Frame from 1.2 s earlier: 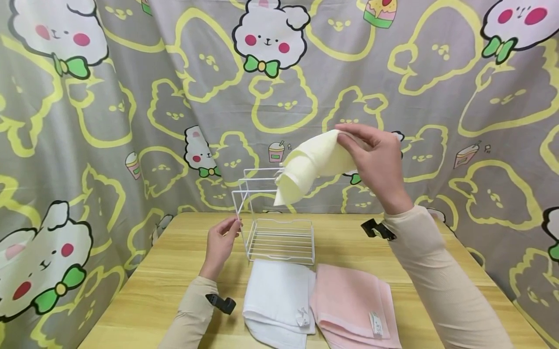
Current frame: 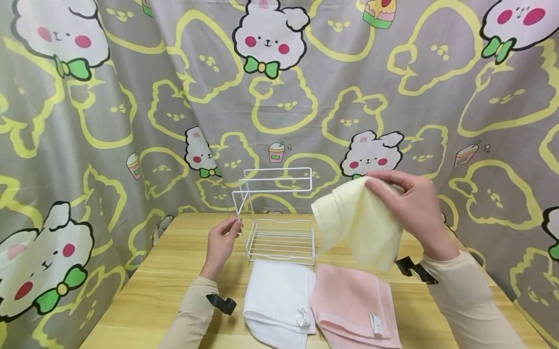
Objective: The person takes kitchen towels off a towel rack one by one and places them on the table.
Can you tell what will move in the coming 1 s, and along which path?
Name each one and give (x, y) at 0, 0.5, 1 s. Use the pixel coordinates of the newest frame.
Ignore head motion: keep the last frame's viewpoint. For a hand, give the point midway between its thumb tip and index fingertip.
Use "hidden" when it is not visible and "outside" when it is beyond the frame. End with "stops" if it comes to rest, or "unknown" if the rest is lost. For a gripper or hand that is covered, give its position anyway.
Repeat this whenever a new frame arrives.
pale yellow towel: (360, 219) (353, 240) (347, 249)
right hand: (369, 179) (358, 202) (352, 211)

